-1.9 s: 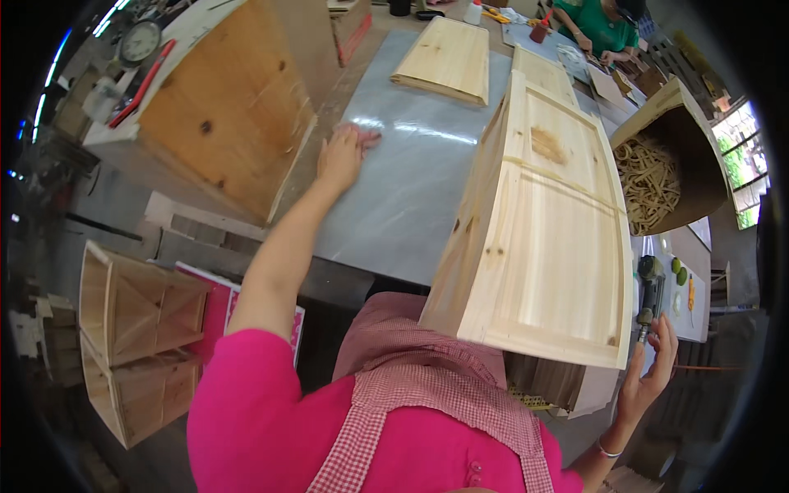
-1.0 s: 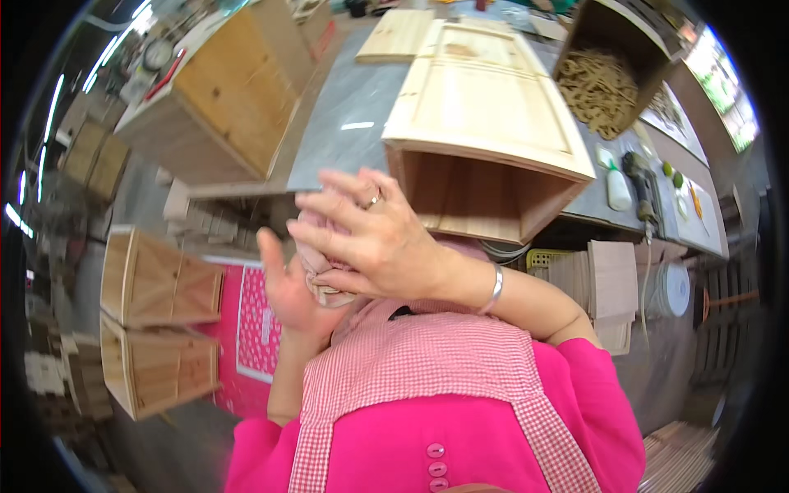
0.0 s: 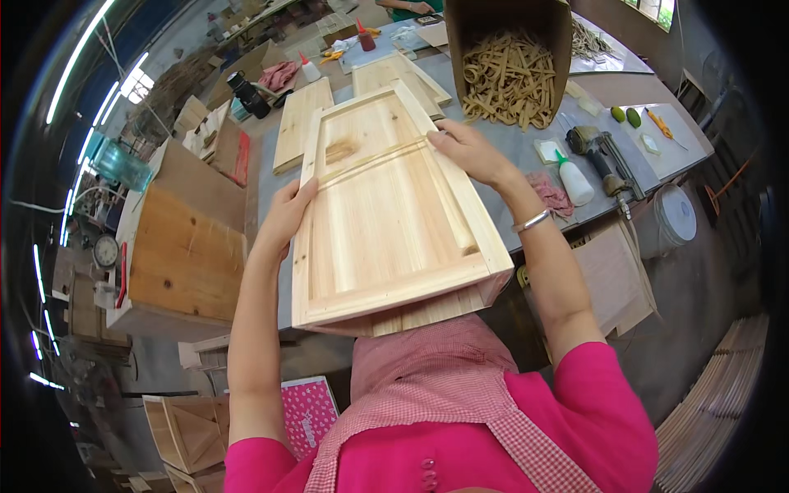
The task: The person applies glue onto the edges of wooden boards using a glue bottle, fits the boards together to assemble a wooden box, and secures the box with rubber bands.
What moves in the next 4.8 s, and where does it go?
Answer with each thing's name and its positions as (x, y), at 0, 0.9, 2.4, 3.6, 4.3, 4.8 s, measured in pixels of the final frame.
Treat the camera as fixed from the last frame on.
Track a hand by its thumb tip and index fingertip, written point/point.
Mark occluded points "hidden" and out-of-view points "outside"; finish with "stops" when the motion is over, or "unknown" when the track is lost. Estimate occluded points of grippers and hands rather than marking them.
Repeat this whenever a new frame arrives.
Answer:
light wooden box: (388, 210) (406, 215) (333, 257) (372, 222) (378, 210) (366, 202)
tan rubber band: hidden hidden (379, 305) (403, 268) (385, 274) (385, 274)
left hand: (314, 181)/(321, 188) (308, 202)/(312, 199) (301, 385)/(281, 393) (327, 357)/(333, 340) (301, 169)/(303, 190) (275, 157)/(272, 176)
right hand: (428, 133)/(427, 131) (479, 133)/(469, 123) (451, 353)/(466, 313) (508, 275)/(495, 268) (381, 119)/(407, 130) (372, 108)/(396, 105)

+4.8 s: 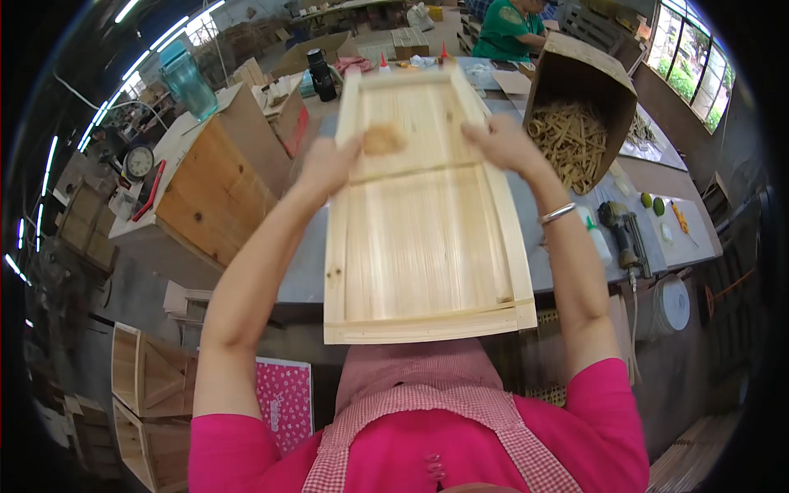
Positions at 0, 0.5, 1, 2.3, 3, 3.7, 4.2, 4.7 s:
light wooden box: (419, 210) (406, 162) (388, 157) (440, 172) (353, 126) (414, 157) (412, 166) (411, 174)
tan rubber band: (413, 173) (413, 173) (413, 173) (413, 173) (415, 218) (417, 246) (390, 236) (413, 229)
left hand: (362, 137)/(346, 154) (349, 182)/(345, 171) (329, 196)/(326, 198) (510, 78)/(506, 50) (494, 102)/(499, 50) (352, 169)/(361, 181) (349, 175)/(351, 195) (336, 215)/(339, 236)
right hand: (464, 129)/(479, 134) (472, 185)/(501, 146) (464, 193)/(492, 152) (525, 171)/(520, 174) (512, 75)/(513, 73) (550, 46)/(550, 66) (541, 40)/(541, 62) (510, 47)/(523, 67)

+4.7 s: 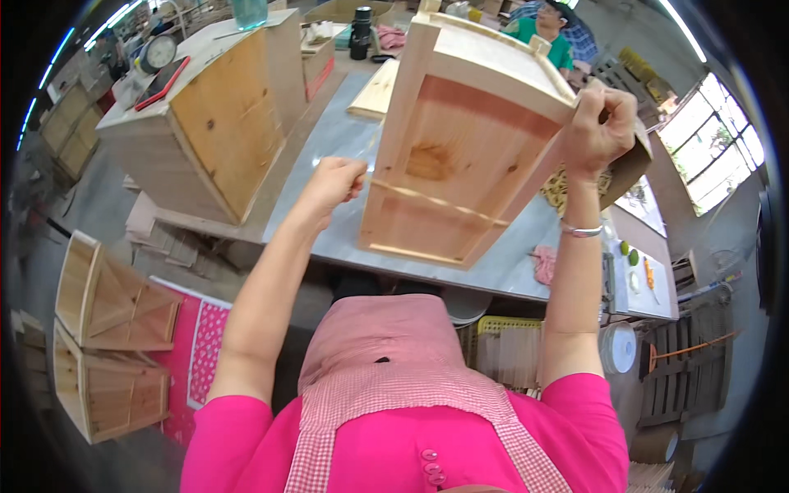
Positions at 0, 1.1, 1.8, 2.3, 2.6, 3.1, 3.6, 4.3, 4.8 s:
light wooden box: (462, 148) (480, 120) (465, 105) (472, 131) (472, 131) (472, 131) (481, 94) (474, 94) (464, 123)
left hand: (365, 164)/(360, 186) (410, 65)/(414, 19) (432, 114)/(405, 35) (356, 207)/(340, 157) (436, 297)/(441, 274) (473, 244)/(499, 211) (413, 63)/(418, 29) (405, 13)/(409, 12) (410, 17)/(419, 24)
right hand: (590, 84)/(593, 102) (584, 89)/(588, 109) (599, 103)/(596, 115) (575, 190)/(583, 182) (544, 256)/(545, 258) (574, 233)/(573, 232) (590, 122)/(601, 115) (606, 129)/(607, 138) (564, 72)/(561, 79)

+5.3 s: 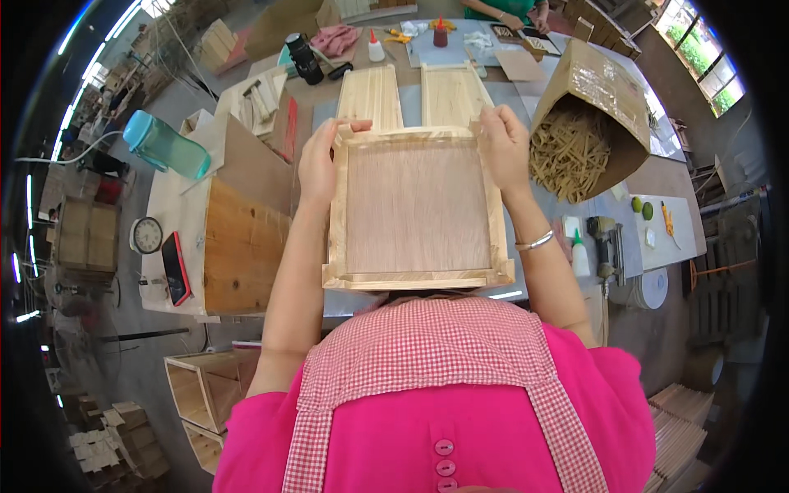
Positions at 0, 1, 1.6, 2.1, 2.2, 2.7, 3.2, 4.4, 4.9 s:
light wooden box: (417, 210) (395, 209) (404, 236) (395, 229) (399, 231) (377, 241) (403, 239) (427, 204) (415, 193)
left hand: (327, 124)/(354, 124) (285, 188)/(309, 185) (308, 148)/(334, 152) (311, 128)/(333, 142) (309, 125)/(332, 140) (287, 144)/(303, 161) (317, 143)/(339, 160) (375, 100)/(394, 117) (391, 98)/(405, 111)
right hand: (481, 112)/(483, 134) (500, 173)/(496, 171) (469, 132)/(473, 147) (465, 119)/(465, 134) (468, 120)/(466, 134) (497, 149)/(499, 147) (541, 143)/(544, 139) (498, 145)/(508, 121) (538, 175)/(533, 151)

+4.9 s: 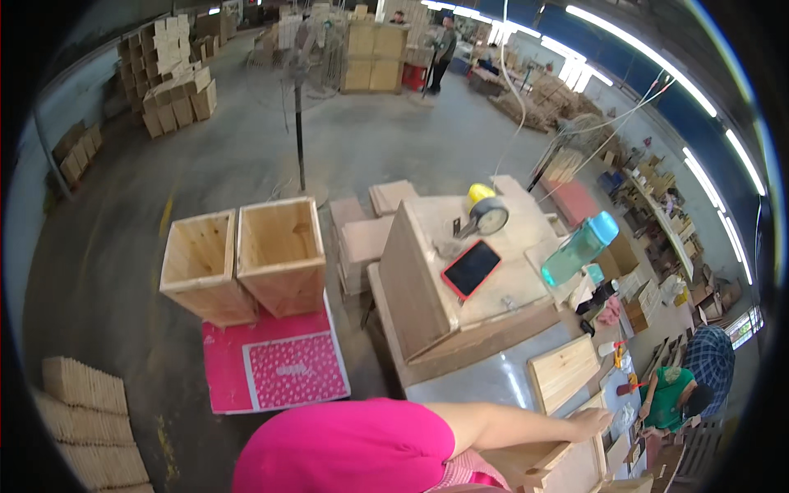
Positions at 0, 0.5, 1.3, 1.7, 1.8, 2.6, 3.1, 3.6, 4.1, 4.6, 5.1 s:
light wooden box: (561, 462) (543, 483) (565, 492) stops
tan rubber band: hidden hidden (618, 475) (590, 486) (589, 484) (565, 482) (562, 486) outside outside outside outside
left hand: (611, 419)/(600, 427) (604, 428)/(596, 433) (616, 481)/(654, 452) (608, 481)/(602, 478) (594, 483)/(591, 474) (530, 460)/(543, 446) (510, 476)/(540, 449) (509, 480)/(512, 463) (519, 491)/(542, 466) outside outside
right hand: outside (559, 445)/(576, 431) (630, 478)/(638, 466) (610, 484)/(618, 470) (601, 492)/(609, 479) outside outside outside outside outside outside

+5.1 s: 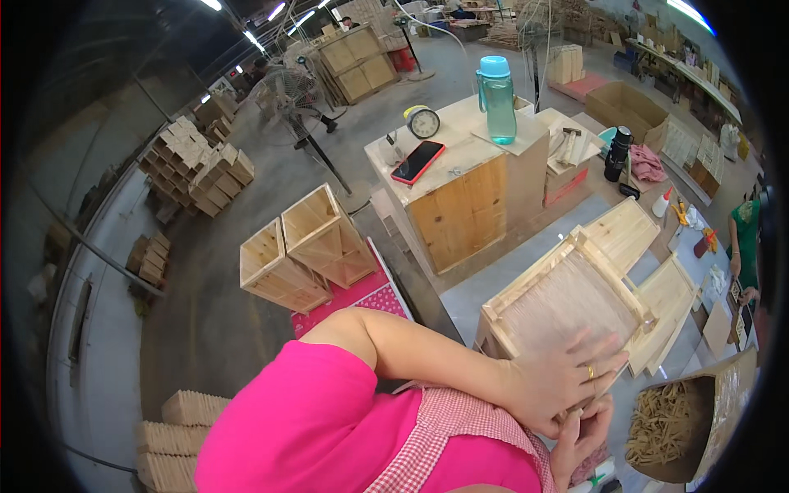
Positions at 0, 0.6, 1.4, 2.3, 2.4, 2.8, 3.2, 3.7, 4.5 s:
light wooden box: (561, 314) (558, 333) (571, 342) (574, 358) (569, 347) (577, 356) (571, 342) (582, 344) (599, 344)
left hand: (564, 429)/(614, 374) (562, 269)/(561, 238) (570, 285)/(586, 260) (554, 291)/(566, 276) (554, 285)/(570, 269) (576, 284)/(591, 273) (540, 258)/(548, 273) (531, 299)/(545, 304) (528, 279)/(554, 286)
right hand: (574, 412)/(581, 419) (626, 384)/(630, 368) (637, 384)/(650, 369) (626, 393)/(643, 377) (626, 386)/(642, 369) (642, 392)/(657, 371) (624, 393)/(626, 380) (623, 407)/(623, 387) (595, 468)/(609, 441)

